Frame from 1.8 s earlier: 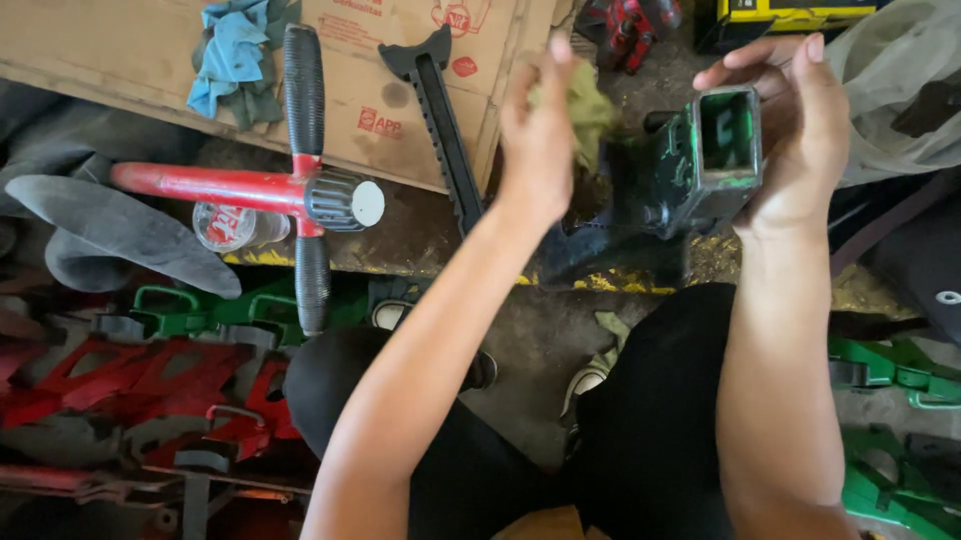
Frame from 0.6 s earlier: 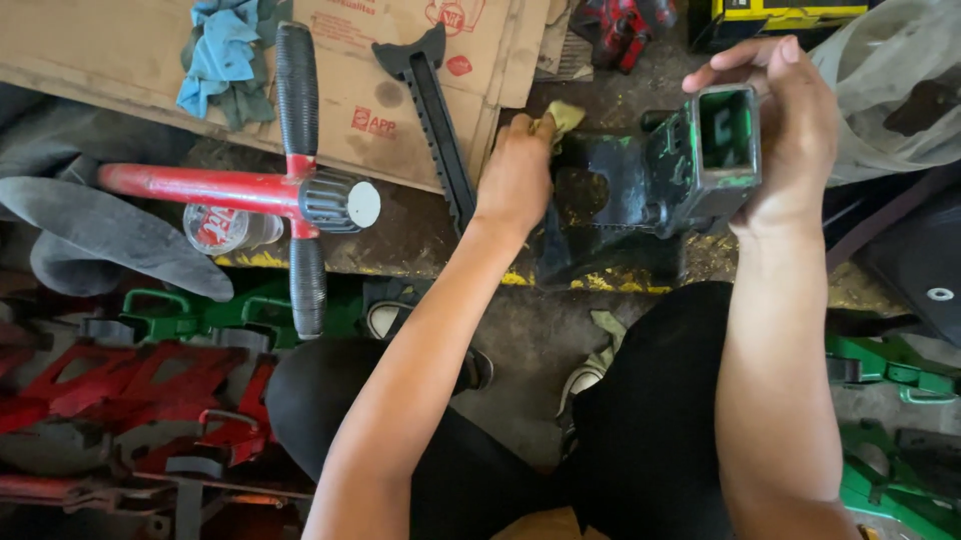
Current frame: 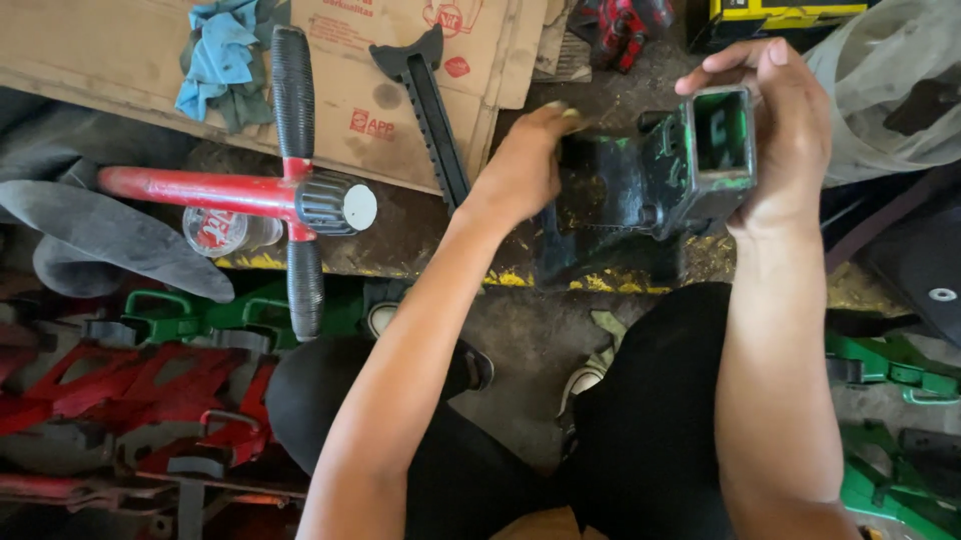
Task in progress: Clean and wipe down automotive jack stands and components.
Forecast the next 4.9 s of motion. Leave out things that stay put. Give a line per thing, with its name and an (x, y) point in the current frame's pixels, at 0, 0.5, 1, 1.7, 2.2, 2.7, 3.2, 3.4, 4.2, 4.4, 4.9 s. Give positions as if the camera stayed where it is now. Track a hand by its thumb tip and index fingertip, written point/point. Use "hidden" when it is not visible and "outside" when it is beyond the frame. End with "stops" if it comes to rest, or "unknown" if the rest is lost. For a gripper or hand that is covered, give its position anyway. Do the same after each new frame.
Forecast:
yellow-green rag: (568, 114) (614, 102) (551, 118) (612, 307) (583, 217) (604, 225) (604, 241) (601, 241) (591, 237) (576, 240) (549, 234)
left hand: (540, 172)/(568, 113) (571, 162)/(622, 113) (540, 174)/(558, 111) (573, 325)/(581, 327) (578, 229)/(589, 211) (616, 244)/(588, 213) (608, 255)/(596, 225) (599, 252)/(593, 221) (585, 248)/(593, 243) (559, 261)/(574, 235) (562, 240)/(564, 223)
right hand: (784, 61)/(722, 79) (783, 55)/(720, 69) (777, 55)/(714, 69) (765, 58)/(711, 80) (752, 60)/(699, 75) (750, 58)/(700, 77) (745, 59)/(698, 75) (745, 62)/(702, 76) (737, 62)/(691, 79) stops

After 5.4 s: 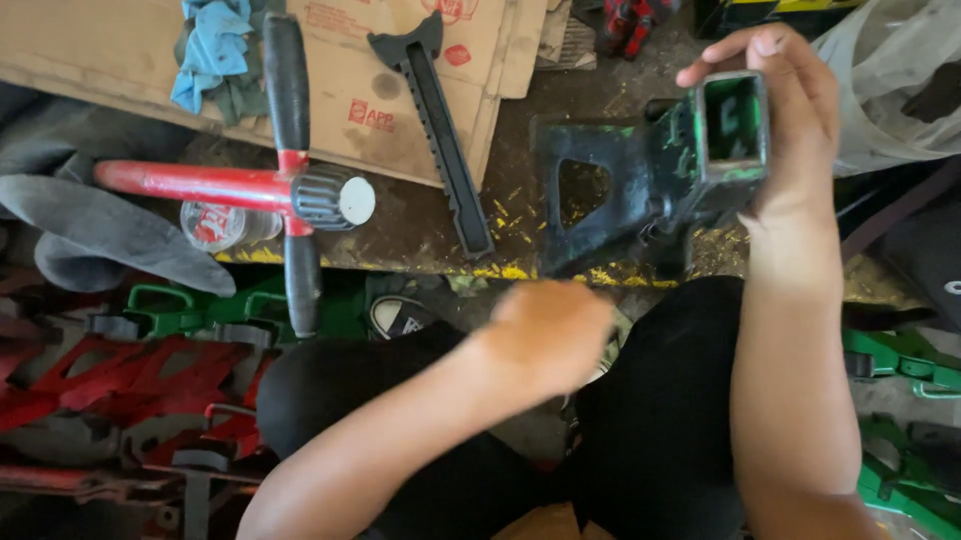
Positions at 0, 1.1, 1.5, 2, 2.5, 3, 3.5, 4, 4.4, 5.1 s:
dark green metal jack stand: (664, 172) (686, 170) (686, 165) (674, 167) (674, 167) (673, 171) (675, 170) (691, 194) (709, 220) (647, 201)
yellow-green rag: hidden (656, 151) (648, 134) (587, 227) (582, 184) (580, 173) (546, 154) (792, 154) (828, 150) (661, 140)
left hand: (570, 343)/(564, 341) (636, 202)/(653, 123) (633, 176)/(647, 99) (581, 268)/(574, 212) (608, 209)/(553, 158) (564, 210)/(552, 131) (519, 153)/(538, 133) (677, 171)/(768, 69) (759, 217)/(714, 43) (633, 184)/(621, 97)
right hand: (773, 50)/(724, 68) (792, 45)/(746, 61) (795, 43)/(752, 57) (790, 47)/(750, 64) (787, 44)/(742, 61) (785, 40)/(741, 63) (781, 43)/(733, 65) (805, 190)/(890, 55) (893, 104)/(904, 88) (693, 110)/(692, 90)

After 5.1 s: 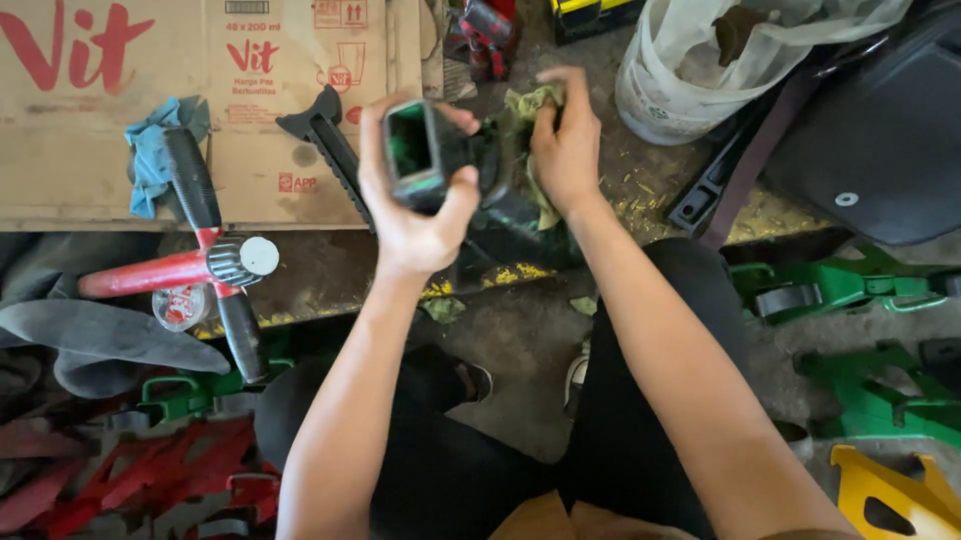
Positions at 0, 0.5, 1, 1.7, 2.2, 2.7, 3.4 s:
dark green metal jack stand: (480, 183) (414, 188) (399, 190) (407, 187) (389, 185) (396, 181) (373, 182)
yellow-green rag: (530, 135) (449, 137) (434, 151) (519, 111) (535, 198) (562, 291) (407, 190)
left hand: (465, 173)/(425, 111) (374, 194)/(366, 137) (369, 198)/(342, 132) (365, 185)/(332, 105) (337, 197)/(325, 134) (353, 192)/(336, 127) (341, 194)/(316, 111)
right hand: (546, 105)/(539, 89) (452, 162)/(433, 94) (463, 162)/(432, 141) (506, 74)/(527, 89) (519, 168)/(535, 154) (553, 283)/(548, 260) (402, 223)/(404, 142)

